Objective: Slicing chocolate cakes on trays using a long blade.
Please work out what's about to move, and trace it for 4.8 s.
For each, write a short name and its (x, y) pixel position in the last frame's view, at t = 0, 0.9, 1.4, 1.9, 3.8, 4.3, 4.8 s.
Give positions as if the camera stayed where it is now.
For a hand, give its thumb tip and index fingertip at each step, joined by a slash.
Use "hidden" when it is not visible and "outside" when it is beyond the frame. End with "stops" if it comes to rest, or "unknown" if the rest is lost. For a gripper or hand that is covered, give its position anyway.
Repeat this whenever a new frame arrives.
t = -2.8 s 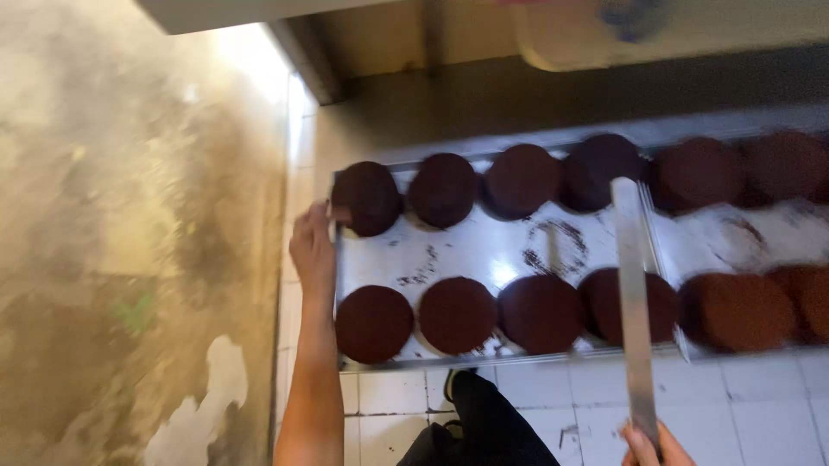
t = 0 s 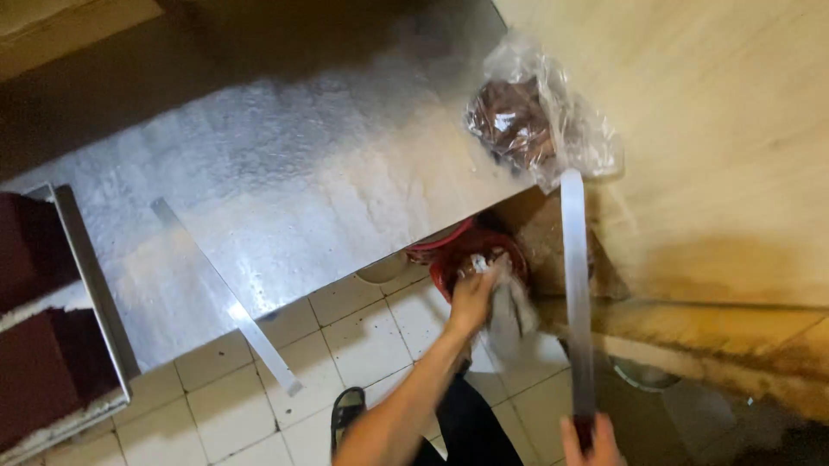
long cake knife: hidden hidden hidden (316, 418) (390, 231) (411, 256) (430, 280)
grey cloth: (505, 308) (305, 436) (256, 350) outside (258, 367) (131, 163) (287, 410)
left hand: (493, 270)/(502, 268) (283, 436)/(293, 439) (229, 346)/(236, 336) (249, 464)/(265, 452) (260, 380)/(253, 338) (156, 179)/(120, 167) (271, 400)/(268, 409)

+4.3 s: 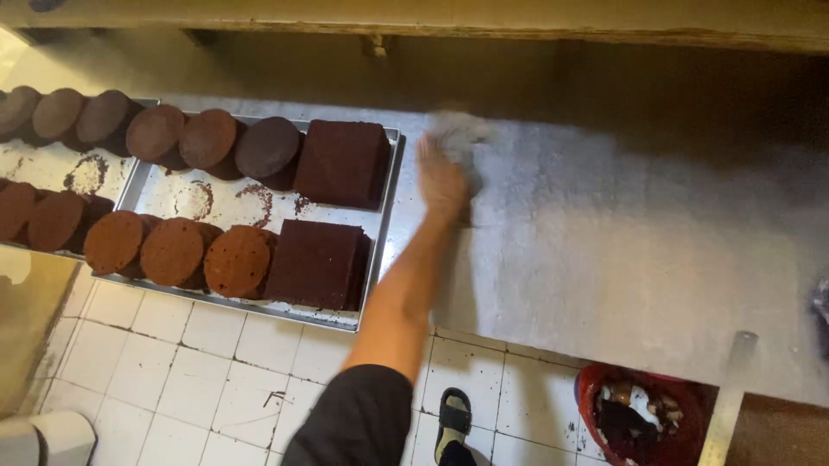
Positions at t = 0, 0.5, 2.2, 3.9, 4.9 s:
long cake knife: (653, 381) (655, 417) hidden hidden hidden
grey cloth: (460, 145) (433, 419) hidden outside outside
left hand: (468, 168)/(448, 143) (426, 399)/(417, 403) unknown

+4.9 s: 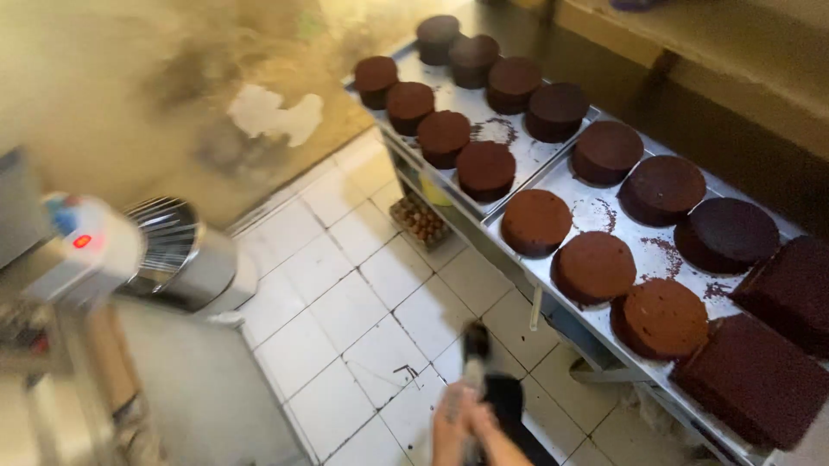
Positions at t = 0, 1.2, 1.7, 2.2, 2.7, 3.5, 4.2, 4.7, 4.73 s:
grey cloth: (456, 408) (459, 189) (418, 166) (418, 152) (375, 107) (410, 43) (347, 26) stops
left hand: (461, 398)/(475, 392) (464, 183)/(466, 167) (423, 163)/(423, 145) (423, 146)/(420, 133) (379, 103)/(370, 88) (414, 30)/(418, 29) (350, 22)/(357, 12) stops

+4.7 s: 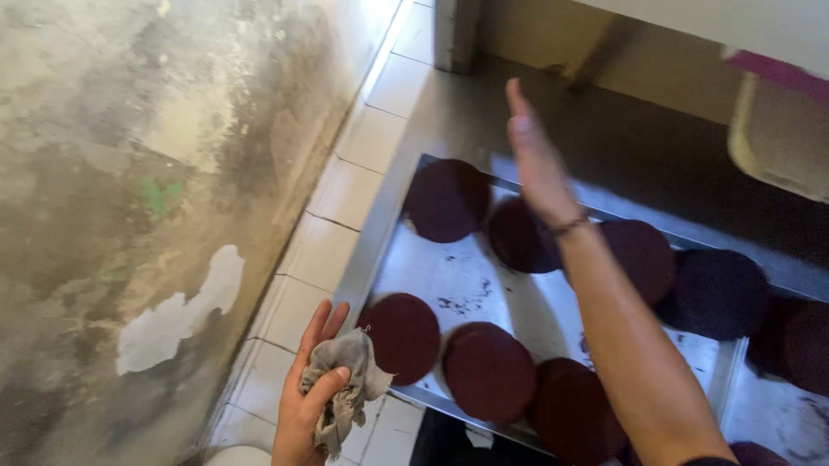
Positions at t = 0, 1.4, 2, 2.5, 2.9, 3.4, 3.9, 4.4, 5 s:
grey cloth: (343, 383) (467, 352) (577, 357) (599, 349) (585, 339) (688, 394) (678, 380) (668, 402) (771, 445)
left hand: (346, 376)/(329, 306) (464, 346)/(461, 286) (581, 340)/(572, 291) (604, 330)/(586, 285) (591, 326)/(577, 286) (699, 382)/(673, 323) (688, 366)/(663, 311) (683, 395)/(689, 346) (787, 436)/(751, 367)
right hand: (516, 129)/(514, 93) (485, 199)/(499, 159) (620, 288)/(634, 247) (591, 213)/(603, 176) (579, 212)/(598, 174) (730, 257)/(746, 222) (674, 252)/(703, 216) outside outside

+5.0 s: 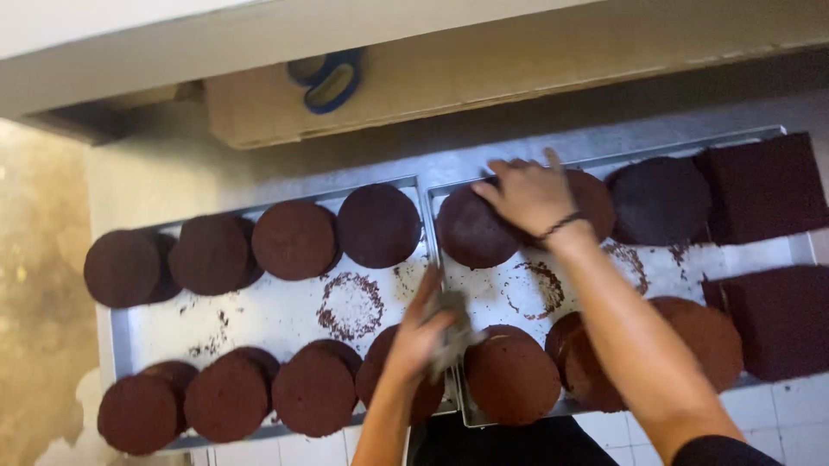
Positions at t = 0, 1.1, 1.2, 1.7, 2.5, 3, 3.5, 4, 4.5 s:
grey cloth: (449, 330) (451, 352) (446, 366) (481, 372) (580, 288) (609, 307) (567, 297) (575, 295) (570, 326)
left hand: (448, 319)/(429, 267) (449, 346)/(431, 290) (443, 355)/(427, 296) (480, 354)/(471, 300) (579, 276)/(536, 238) (605, 292)/(566, 250) (560, 282)/(528, 246) (571, 284)/(539, 242) (563, 315)/(532, 267)
right hand: (473, 185)/(482, 161) (413, 213)/(410, 168) (415, 213)/(412, 168) (516, 145)/(519, 103) (572, 165)/(568, 157) (591, 165)/(580, 158) (597, 167)/(594, 141) (589, 181)/(580, 159) (516, 184)/(504, 147)

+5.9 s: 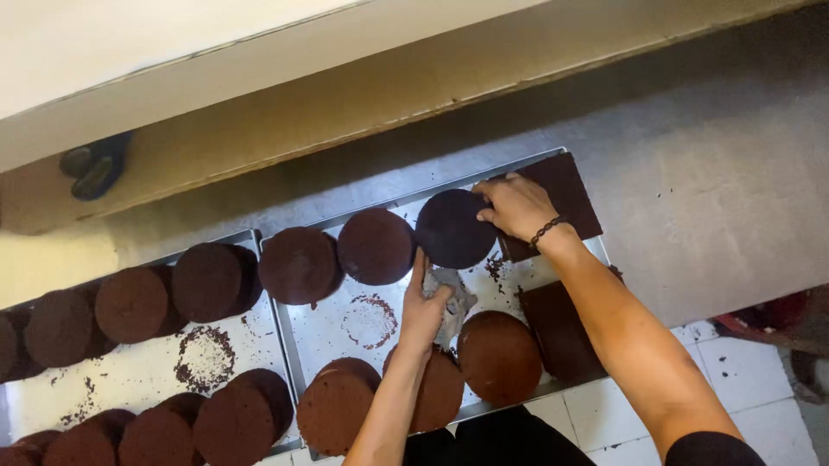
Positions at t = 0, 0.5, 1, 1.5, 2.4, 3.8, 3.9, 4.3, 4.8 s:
grey cloth: (452, 302) (442, 335) (432, 367) (414, 435) outside outside outside outside outside
left hand: (448, 288)/(420, 248) (440, 325)/(424, 276) (429, 359)/(413, 302) (394, 415)/(408, 369) outside outside outside outside outside
right hand: (479, 216)/(475, 189) (409, 216)/(406, 175) (407, 221)/(413, 177) (605, 155)/(529, 134) (553, 458)/(550, 403) outside/(307, 414) outside/(310, 407) (546, 392)/(474, 375) outside

